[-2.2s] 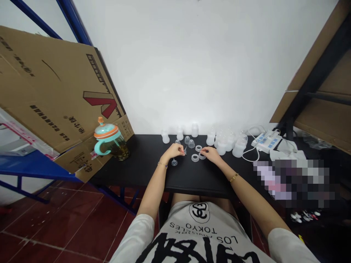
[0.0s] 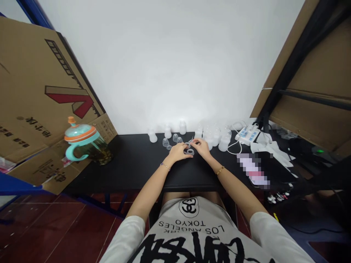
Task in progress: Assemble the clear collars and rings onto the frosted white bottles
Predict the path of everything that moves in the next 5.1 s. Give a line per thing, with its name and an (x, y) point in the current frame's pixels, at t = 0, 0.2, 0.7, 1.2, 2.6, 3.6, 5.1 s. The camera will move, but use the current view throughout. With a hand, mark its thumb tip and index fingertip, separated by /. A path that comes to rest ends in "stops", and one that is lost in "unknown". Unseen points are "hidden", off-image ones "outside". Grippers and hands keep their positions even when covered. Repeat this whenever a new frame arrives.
clear plastic collar ring: (190, 152) (189, 151) (186, 144) (184, 142) (183, 139) stops
left hand: (192, 156)/(188, 150) (191, 154)/(188, 150) (187, 147)/(186, 141) (185, 145)/(184, 138) (186, 141)/(183, 135) stops

